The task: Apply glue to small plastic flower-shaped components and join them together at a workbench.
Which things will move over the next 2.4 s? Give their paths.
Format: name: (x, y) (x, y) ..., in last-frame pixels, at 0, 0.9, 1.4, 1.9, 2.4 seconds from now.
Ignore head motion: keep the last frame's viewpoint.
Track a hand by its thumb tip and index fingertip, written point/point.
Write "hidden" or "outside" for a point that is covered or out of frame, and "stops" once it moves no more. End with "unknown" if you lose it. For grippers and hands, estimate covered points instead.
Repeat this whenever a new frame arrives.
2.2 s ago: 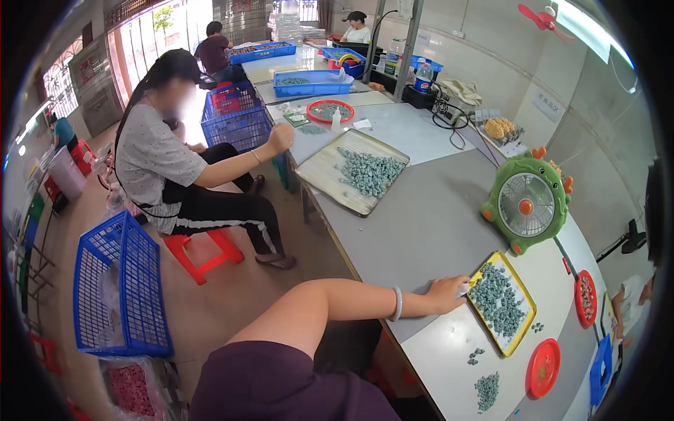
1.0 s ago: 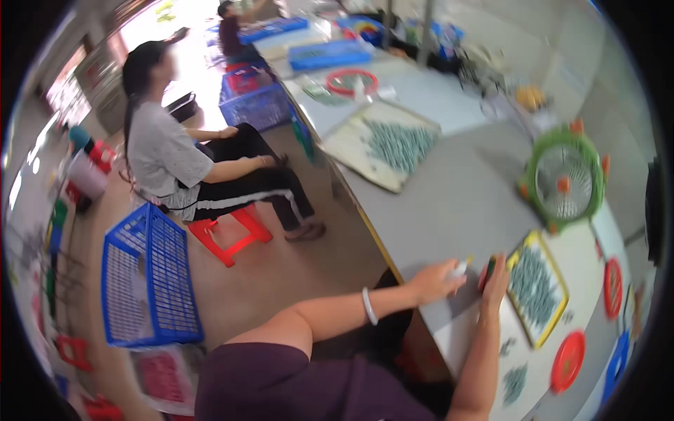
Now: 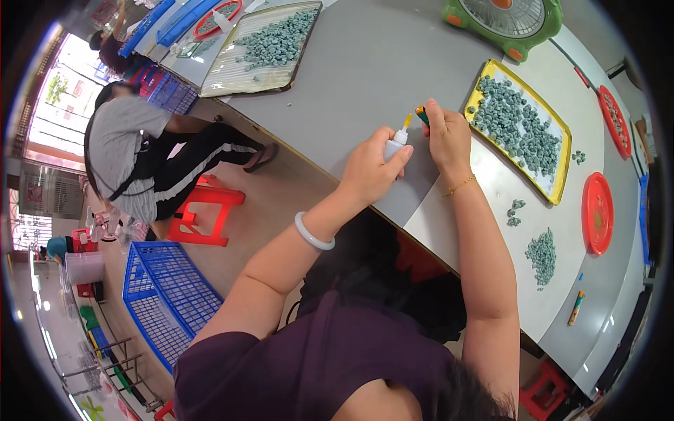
white glue bottle with yellow needle tip: (396, 145) (397, 147) (398, 141) (403, 139) (430, 127)
plump green and orange glue tube: (423, 116) (425, 119) (422, 114) (426, 109) (576, 114)
left hand: (408, 150)/(400, 150) (410, 152)/(399, 151) (411, 147)/(401, 145) (408, 147)/(400, 144) (447, 137)/(441, 129)
right hand: (429, 100)/(430, 135) (431, 102)/(427, 133) (429, 97)/(427, 125) (431, 101)/(422, 121) (591, 128)/(557, 126)

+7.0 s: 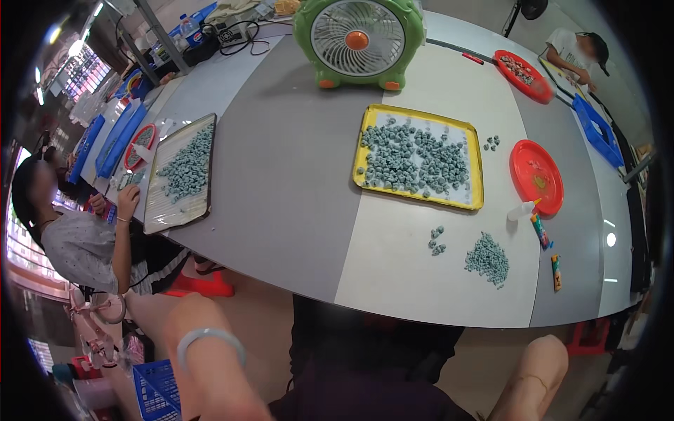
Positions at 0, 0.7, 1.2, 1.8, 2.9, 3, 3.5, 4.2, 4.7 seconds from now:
white glue bottle with yellow needle tip: (521, 212) (521, 212) (521, 212) (521, 212) (412, 259) (416, 261) (435, 269) stops
teal plastic flower component: hidden hidden hidden (399, 219) (398, 271) stops
left hand: outside (415, 229)/(423, 225) (427, 232)/(427, 226) (399, 217)/(399, 216) (391, 278)/(396, 267) stops
right hand: outside (511, 237)/(514, 228) (517, 226)/(519, 214) (517, 219)/(529, 209) (407, 282)/(415, 264) (413, 285)/(421, 265) (444, 283)/(445, 264) (454, 280)/(445, 263) (454, 281)/(446, 264)

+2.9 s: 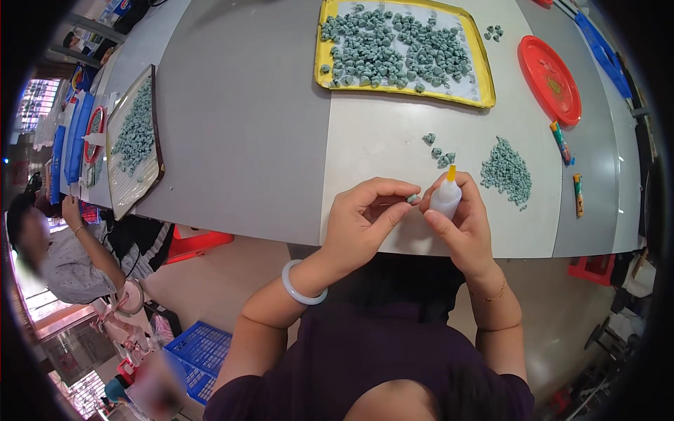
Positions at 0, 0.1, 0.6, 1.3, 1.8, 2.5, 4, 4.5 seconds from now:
white glue bottle with yellow needle tip: (445, 197) (450, 198) (477, 208) (474, 209) (474, 208) (493, 205) (558, 186) (558, 186)
right hand: (427, 217)/(437, 188) (435, 219)/(445, 190) (472, 213)/(477, 189) (487, 211)/(478, 190) (488, 213)/(481, 191) (494, 208)/(499, 187) (494, 190)/(495, 186) (468, 202)/(461, 197)

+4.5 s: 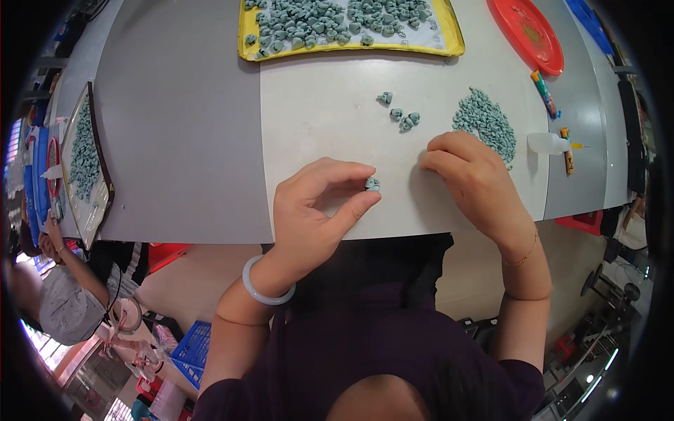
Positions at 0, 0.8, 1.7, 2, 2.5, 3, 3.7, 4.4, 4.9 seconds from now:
slim orange and green glue tube: (568, 152) (568, 152) (568, 152) (568, 152) (568, 152) (568, 152) (577, 153) (582, 162) (580, 161)
teal plastic flower component: (373, 184) (375, 184) (379, 188) (380, 189) (376, 194) (376, 193) hidden hidden (286, 30)
tiny teal plastic petal piece: hidden (424, 157) (387, 188) (383, 190) (380, 193) (378, 193) hidden hidden hidden
left hand: (369, 196)/(369, 173) (371, 199)/(371, 175) (377, 199)/(378, 176) (374, 199)/(378, 181) (372, 204)/(374, 183) (362, 197)/(375, 185) (313, 103)/(311, 84) (291, 32)/(293, 15) (299, 36)/(301, 22)
right hand: (442, 170)/(433, 165) (440, 161)/(441, 154) (397, 186)/(397, 182) (393, 190)/(395, 185) (383, 200)/(388, 187) (378, 198)/(384, 186) (576, 171)/(582, 167) (596, 153)/(576, 151) (593, 152)/(575, 161)

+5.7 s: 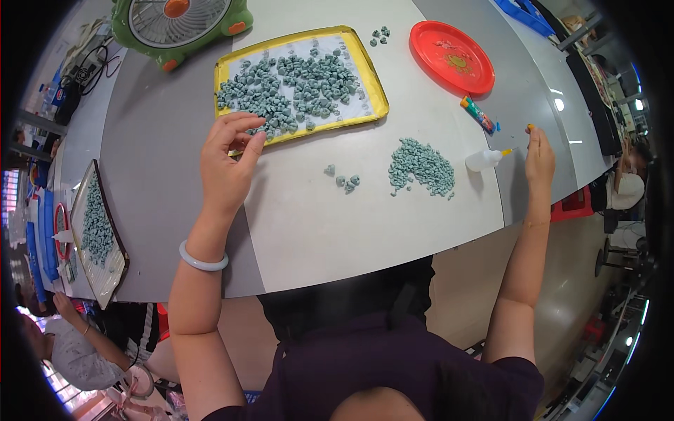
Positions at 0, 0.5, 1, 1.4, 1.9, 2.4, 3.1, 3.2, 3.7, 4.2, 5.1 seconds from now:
white glue bottle with yellow needle tip: (483, 160) (483, 160) (483, 160) (483, 160) (483, 160) (483, 160) (490, 165) (491, 166) (476, 188) (401, 232) (374, 233)
plump green and orange glue tube: (478, 115) (473, 111) (528, 164) (521, 158) (521, 156) (511, 158) stops
teal plastic flower component: (330, 171) (330, 171) (330, 171) (330, 171) (330, 171) (330, 171) (308, 204) (305, 209) (290, 234) (299, 236) (317, 241)
right hand: (533, 129)/(530, 135) (477, 120)/(476, 105) (536, 151)/(523, 167) (530, 145)/(524, 158) (533, 141)/(519, 151) (514, 167)/(523, 146) (488, 160)/(483, 152) (488, 162)/(483, 154) (476, 190)/(472, 174) (412, 233)/(398, 215) (393, 229)/(381, 216)

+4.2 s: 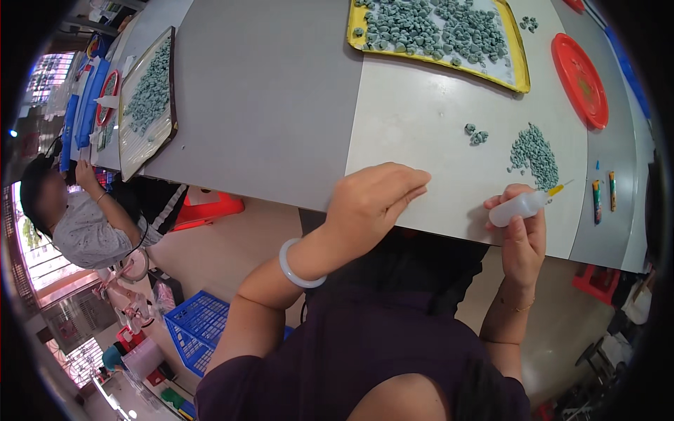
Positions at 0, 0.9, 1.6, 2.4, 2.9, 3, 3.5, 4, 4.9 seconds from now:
white glue bottle with yellow needle tip: (518, 207) (491, 197) (486, 196) (488, 196) (586, 209) stops
teal plastic flower component: (408, 163) (425, 177) (425, 178) (425, 178) (421, 175) (419, 174) (418, 177) (423, 182) (427, 194)
tiny teal plastic petal piece: hidden hidden hidden hidden hidden (508, 168) (508, 168) (487, 182) (430, 193)
left hand: (413, 186)/(420, 177) (429, 189)/(424, 170) (427, 190)/(423, 172) (430, 188)/(425, 171) (416, 184)/(421, 163) (415, 185)/(418, 162) (410, 185)/(415, 166) (417, 190)/(424, 173) (423, 199)/(429, 184)
right hand: (519, 215)/(509, 191) (495, 202)/(498, 182) (499, 206)/(495, 183) (501, 206)/(497, 183) (582, 208)/(590, 200) (582, 207)/(591, 200) (520, 181)/(522, 176) (495, 188)/(497, 182) (437, 199)/(445, 195)

